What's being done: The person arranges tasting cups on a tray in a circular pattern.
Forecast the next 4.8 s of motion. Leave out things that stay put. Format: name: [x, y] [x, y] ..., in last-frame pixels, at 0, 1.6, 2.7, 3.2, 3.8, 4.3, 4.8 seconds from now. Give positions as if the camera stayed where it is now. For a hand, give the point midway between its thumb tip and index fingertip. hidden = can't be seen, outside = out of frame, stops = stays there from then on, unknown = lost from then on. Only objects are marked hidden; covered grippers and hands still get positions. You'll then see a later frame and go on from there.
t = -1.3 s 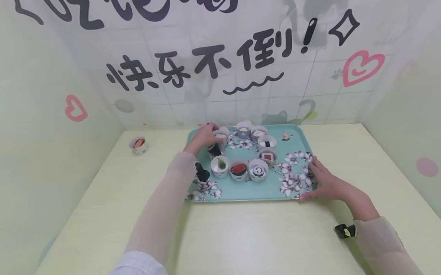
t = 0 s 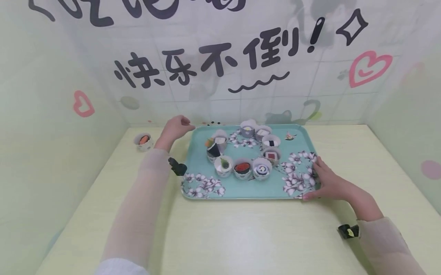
tasting cup with orange salmon sushi: [143, 142] [143, 142] [170, 124] [198, 116] [224, 118] [231, 122] hidden
left hand: [185, 125] [136, 137] [164, 122] [193, 114] [219, 116] [225, 121] unknown

